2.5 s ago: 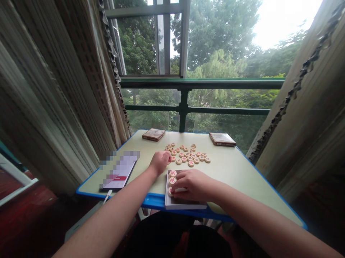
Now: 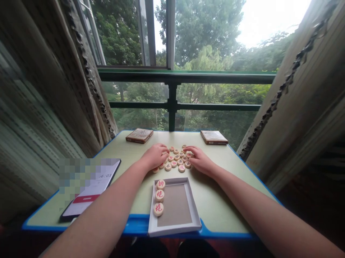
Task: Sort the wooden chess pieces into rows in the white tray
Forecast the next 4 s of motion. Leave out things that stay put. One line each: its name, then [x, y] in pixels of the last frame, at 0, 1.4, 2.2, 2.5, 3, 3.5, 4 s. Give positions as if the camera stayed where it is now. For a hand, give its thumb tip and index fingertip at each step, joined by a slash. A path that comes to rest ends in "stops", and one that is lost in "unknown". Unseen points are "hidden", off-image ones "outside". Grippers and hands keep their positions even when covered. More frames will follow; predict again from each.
white cardboard tray: [174, 206] [175, 204] [180, 186] stops
wooden chess piece with red general character: [161, 184] [161, 184] [161, 184] [177, 173] [175, 168] [170, 167] [169, 167]
right hand: [192, 158]/[183, 152] [178, 179]/[179, 178] [185, 166]/[184, 167] [180, 173]/[177, 169] [177, 171]/[174, 167] [173, 170]/[172, 167] [172, 170]/[172, 168]

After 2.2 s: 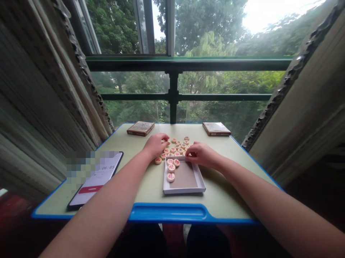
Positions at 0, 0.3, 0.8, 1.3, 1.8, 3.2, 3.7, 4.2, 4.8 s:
round wooden chess piece: hidden hidden hidden hidden hidden hidden hidden [173, 138] [180, 144]
left hand: [168, 142]/[169, 140] [169, 142]/[173, 142] [171, 143]/[175, 143] [172, 143]/[175, 143] [172, 142]/[175, 143] [171, 142]/[174, 142] [171, 142]/[174, 142] [173, 137]/[173, 134] [179, 140]/[179, 140]
right hand: [187, 157]/[186, 158] [183, 163]/[179, 160] [180, 161]/[176, 158] [176, 161]/[174, 158] [175, 161]/[174, 158] [176, 171]/[173, 166] [173, 169]/[172, 168] [181, 154]/[180, 155] [182, 148]/[182, 143]

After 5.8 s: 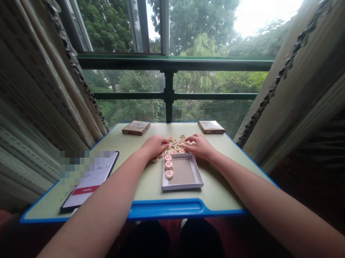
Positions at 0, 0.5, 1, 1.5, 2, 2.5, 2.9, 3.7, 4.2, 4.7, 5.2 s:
white cardboard tray: [182, 171] [182, 171] [182, 171] [182, 171] [182, 171] [182, 171] [182, 171] [180, 178] stops
left hand: [169, 144]/[170, 146] [160, 142]/[167, 141] [172, 141]/[172, 138] [172, 139]/[172, 143] [170, 136]/[169, 143] [157, 140]/[162, 136] [166, 144]/[168, 144] [157, 143]/[163, 145] [155, 142]/[162, 141] [171, 146]/[169, 145] [170, 145]/[170, 143]
right hand: [184, 145]/[184, 142] [184, 144]/[186, 143] [184, 145]/[185, 144] [184, 145]/[185, 144] [183, 147]/[184, 145] [194, 138]/[194, 138] [190, 141]/[188, 139] [183, 158]/[179, 159] [183, 157]/[179, 158] [183, 152]/[182, 152] [185, 151]/[183, 150]

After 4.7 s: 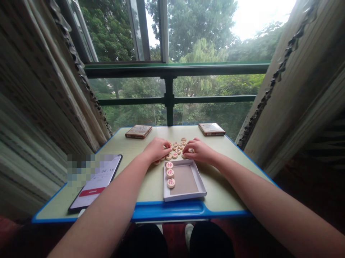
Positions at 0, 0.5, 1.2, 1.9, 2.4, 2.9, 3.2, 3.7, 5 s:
round wooden chess piece: hidden hidden hidden hidden [171, 145] [179, 148] [178, 150] [183, 152] hidden
left hand: [171, 148]/[170, 148] [171, 147]/[171, 146] [168, 145]/[170, 142] [170, 147]/[169, 146] [174, 146]/[172, 143] [181, 148]/[181, 146] [180, 150]/[179, 147] [165, 147]/[164, 146] [161, 158]/[159, 155]

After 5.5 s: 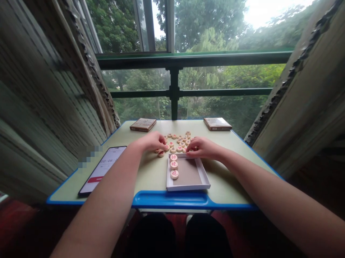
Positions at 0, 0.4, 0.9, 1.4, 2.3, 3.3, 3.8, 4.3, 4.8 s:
round wooden chess piece: hidden [163, 142] [168, 136] [183, 141] [196, 140] hidden hidden hidden hidden
round wooden chess piece: hidden hidden hidden hidden hidden hidden [177, 138] [184, 138] [189, 137]
left hand: [169, 149]/[165, 147] [164, 145]/[159, 143] [172, 140]/[170, 139] [185, 144]/[188, 143] [176, 146]/[176, 145] [180, 149]/[178, 145] [181, 142]/[177, 139] [187, 139]/[183, 136] [188, 138]/[188, 132]
right hand: [187, 154]/[186, 154] [188, 152]/[187, 153] [185, 148]/[186, 150] [185, 146]/[182, 140] [195, 139]/[197, 139] [195, 143]/[192, 144] [193, 143]/[191, 146] [187, 145]/[188, 139] [187, 144]/[188, 133]

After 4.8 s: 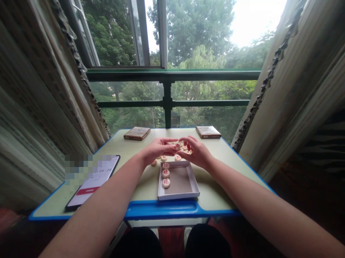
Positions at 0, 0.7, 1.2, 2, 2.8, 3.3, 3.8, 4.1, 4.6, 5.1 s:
round wooden chess piece: [180, 145] [178, 147] [191, 144] hidden hidden hidden hidden hidden hidden hidden
left hand: [179, 146]/[180, 141] [179, 148]/[179, 145] [164, 143]/[165, 143] [164, 145]/[165, 145] [160, 143]/[161, 139] [168, 147]/[169, 147] [163, 146]/[168, 145] [157, 144]/[163, 142] [164, 146]/[167, 145] [160, 146]/[165, 147]
right hand: [178, 152]/[179, 142] [179, 152]/[178, 147] [190, 143]/[192, 143] [199, 143]/[201, 144] [188, 146]/[185, 145] [189, 147]/[185, 141] [188, 148]/[186, 147] [185, 148]/[185, 148] [182, 148]/[181, 147] [188, 146]/[187, 146]

